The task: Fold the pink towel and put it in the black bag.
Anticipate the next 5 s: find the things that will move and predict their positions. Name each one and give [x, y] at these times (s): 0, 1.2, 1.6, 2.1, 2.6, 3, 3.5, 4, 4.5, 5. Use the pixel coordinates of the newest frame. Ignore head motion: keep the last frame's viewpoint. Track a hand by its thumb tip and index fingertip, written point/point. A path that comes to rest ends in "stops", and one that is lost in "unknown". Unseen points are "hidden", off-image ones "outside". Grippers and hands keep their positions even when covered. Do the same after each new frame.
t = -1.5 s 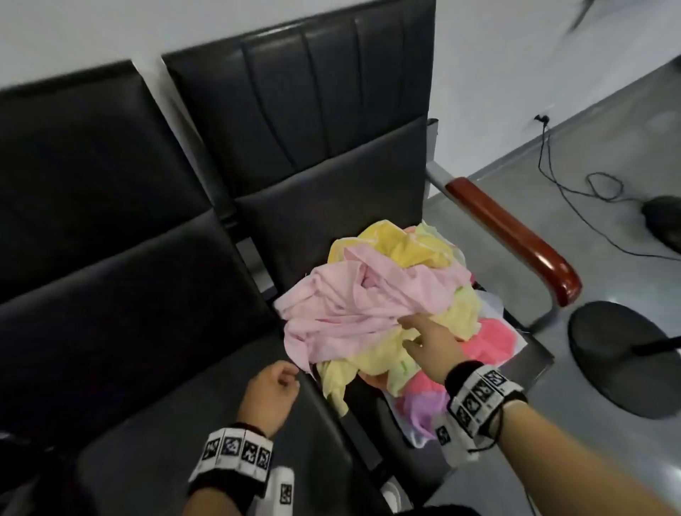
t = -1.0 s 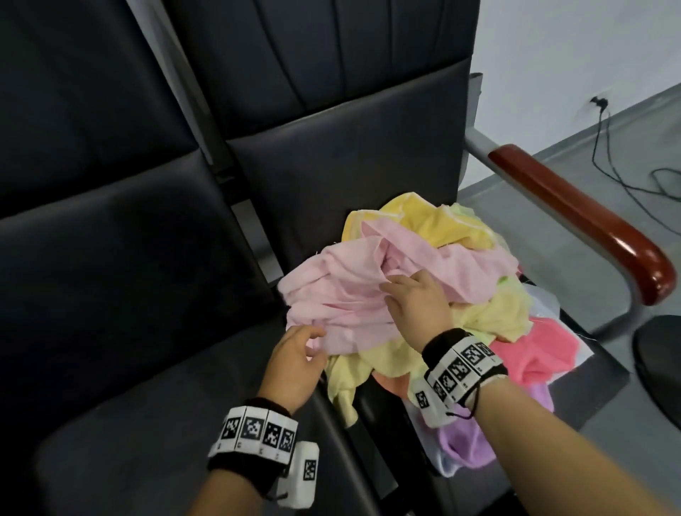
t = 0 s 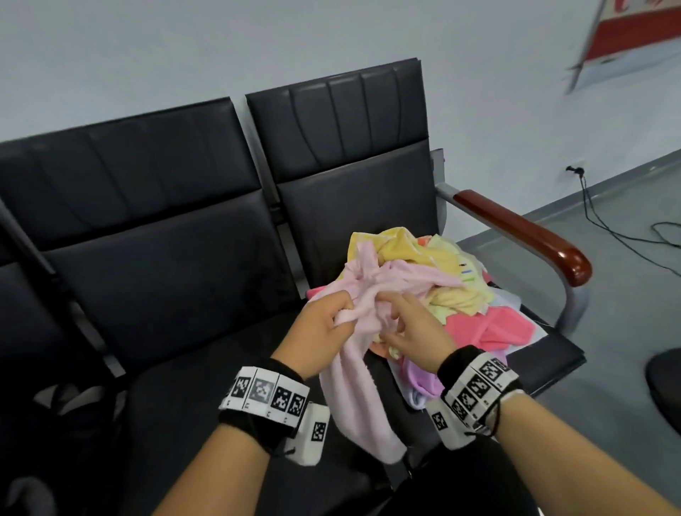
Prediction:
pink towel: [353, 367] [319, 336] [181, 461] outside outside outside outside outside outside outside
left hand: [352, 318]/[340, 327] [247, 292]/[237, 310] [92, 395]/[55, 441] [127, 472]/[72, 507] outside outside outside [100, 475]/[118, 459] [87, 468]/[96, 478] outside
right hand: [384, 334]/[376, 303] [374, 259]/[353, 240] [250, 389]/[252, 358] [122, 489]/[128, 485] [102, 419]/[82, 440] [168, 439]/[157, 449] [219, 404]/[202, 421] [115, 465]/[121, 480] [223, 440]/[227, 455] [270, 400]/[262, 412]

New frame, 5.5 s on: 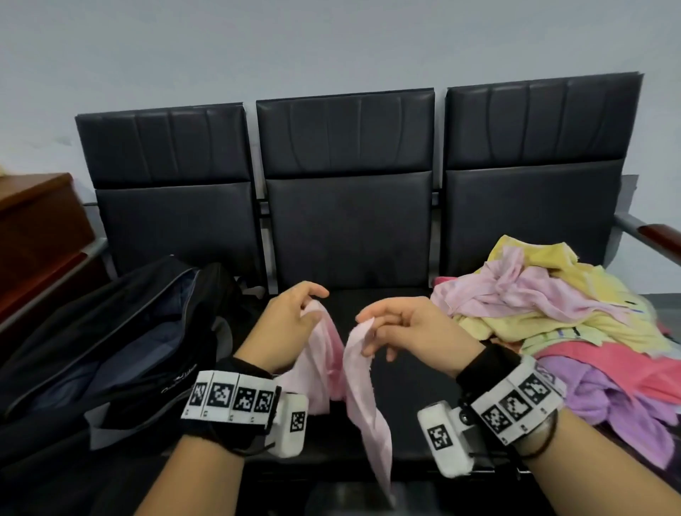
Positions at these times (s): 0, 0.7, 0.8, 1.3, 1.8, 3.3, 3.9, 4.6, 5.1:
pink towel: [340, 378] [336, 404] [336, 404] [316, 379] [297, 364] [328, 246] [344, 410] [348, 400] [349, 405]
left hand: [314, 312]/[329, 295] [335, 334]/[345, 326] [335, 337]/[346, 328] [271, 296]/[289, 282] [191, 274]/[209, 253] [202, 230]/[215, 222] [239, 397]/[253, 395] [262, 364]/[274, 357] [266, 402]/[272, 398]
right hand: [381, 332]/[359, 324] [330, 329]/[339, 335] [330, 332]/[336, 335] [373, 393]/[394, 391] [403, 333]/[407, 339] [456, 207]/[448, 204] [438, 368]/[438, 371] [419, 347]/[419, 349] [415, 391]/[423, 392]

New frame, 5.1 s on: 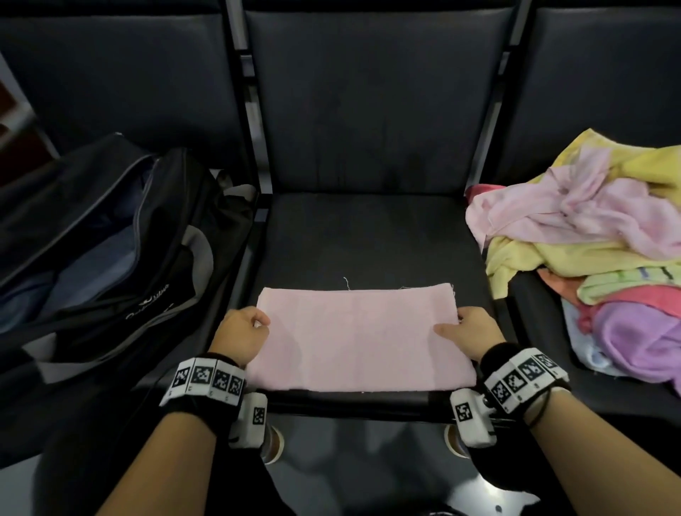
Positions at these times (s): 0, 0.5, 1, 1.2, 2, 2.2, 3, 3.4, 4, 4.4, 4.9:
pink towel: [358, 338] [390, 336] [345, 341] [347, 337] [347, 324] [348, 323] [348, 323] [360, 335] [358, 339] [361, 344] [322, 340]
left hand: [259, 331]/[267, 325] [300, 324]/[306, 311] [308, 316]/[314, 316] [312, 341]/[312, 310] [336, 363]/[344, 349] [345, 387]/[344, 349] [314, 351]/[320, 345] [318, 328]/[316, 328] [314, 321]/[310, 324] [319, 337]/[324, 306] [336, 327]/[340, 298]
right hand: [438, 327]/[447, 329] [465, 306]/[460, 298] [341, 323]/[343, 299] [370, 339]/[364, 315] [383, 385]/[356, 371] [387, 371]/[363, 362] [396, 352]/[384, 345] [401, 327]/[400, 317] [390, 323]/[394, 319] [386, 328]/[398, 317] [314, 297]/[297, 273]

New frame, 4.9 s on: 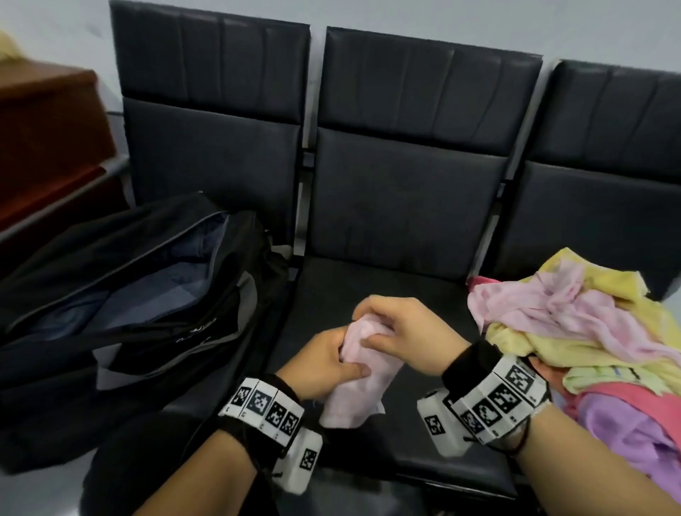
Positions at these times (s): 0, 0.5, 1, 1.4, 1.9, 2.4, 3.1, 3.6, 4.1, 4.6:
pink towel: [360, 378] [212, 265] [180, 268] [190, 276] [227, 252] [216, 248] stops
pink towel: [559, 311] [559, 311] [559, 311] [559, 311] [559, 311] [559, 311] [559, 311] [567, 303] [554, 307] [612, 286]
left hand: [369, 369]/[375, 346] [213, 252]/[219, 245] [167, 269]/[176, 278] [185, 288]/[183, 280] [223, 257]/[221, 252] [209, 244]/[213, 240] [452, 272]/[459, 267] [503, 315]/[506, 312] [505, 312]/[510, 307] [548, 268]/[575, 276]
right hand: [363, 340]/[352, 319] [224, 258]/[228, 242] [216, 218]/[219, 195] [244, 224]/[238, 219] [241, 198]/[233, 195] [255, 220]/[249, 204] [525, 305]/[523, 282] [558, 326]/[550, 304] [578, 340]/[573, 324] [560, 296]/[554, 290]

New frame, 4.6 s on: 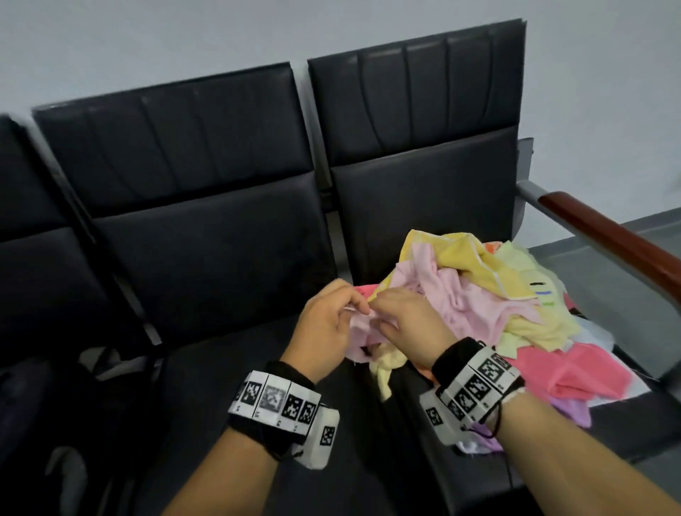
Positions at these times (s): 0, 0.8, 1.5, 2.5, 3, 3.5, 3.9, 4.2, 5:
pink towel: [410, 303] [123, 459] [154, 470] [190, 475] [147, 445] [157, 482] outside outside [135, 476]
left hand: [343, 314]/[364, 317] outside [37, 426]/[47, 425] [114, 398]/[116, 399] outside [98, 389]/[121, 356] [147, 411]/[143, 398] [137, 424]/[146, 401] [16, 403]/[29, 388]
right hand: [379, 324]/[370, 321] [256, 387]/[260, 388] [215, 388]/[211, 393] [257, 408]/[251, 421] [301, 382]/[288, 389] [209, 402]/[167, 403] [149, 412]/[150, 419] [130, 422]/[149, 425] [241, 456]/[264, 452]

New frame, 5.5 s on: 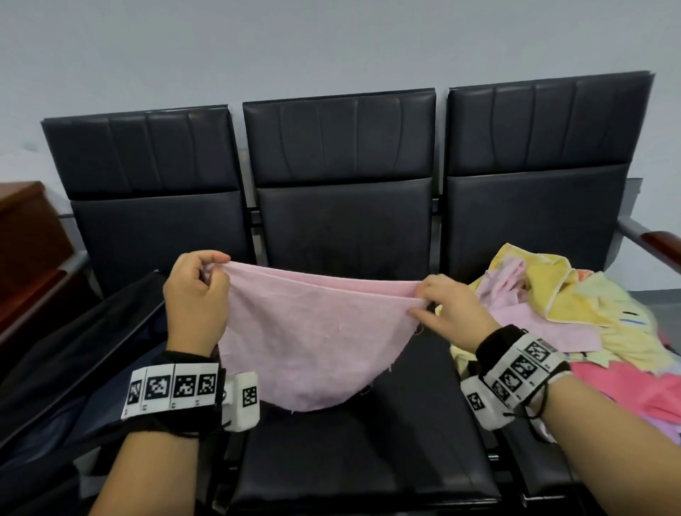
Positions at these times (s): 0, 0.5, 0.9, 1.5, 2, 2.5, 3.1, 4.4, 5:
pink towel: [314, 335] [324, 331] [345, 351] [346, 326] [361, 436] [360, 415] [363, 419] [340, 425] [339, 414]
left hand: [212, 273]/[227, 261] [194, 272]/[206, 258] [228, 272]/[240, 258] [238, 316]/[249, 312] [263, 421]/[273, 419] [279, 371]/[289, 368] [283, 415]/[291, 409] [308, 426]/[306, 391] [335, 457]/[338, 438]
right hand: [410, 311]/[417, 314] [431, 267]/[429, 269] [425, 251]/[421, 256] [439, 302]/[439, 307] [442, 396]/[445, 401] [426, 369]/[424, 371] [427, 413]/[434, 412] [360, 432]/[347, 416] [375, 469]/[352, 455]

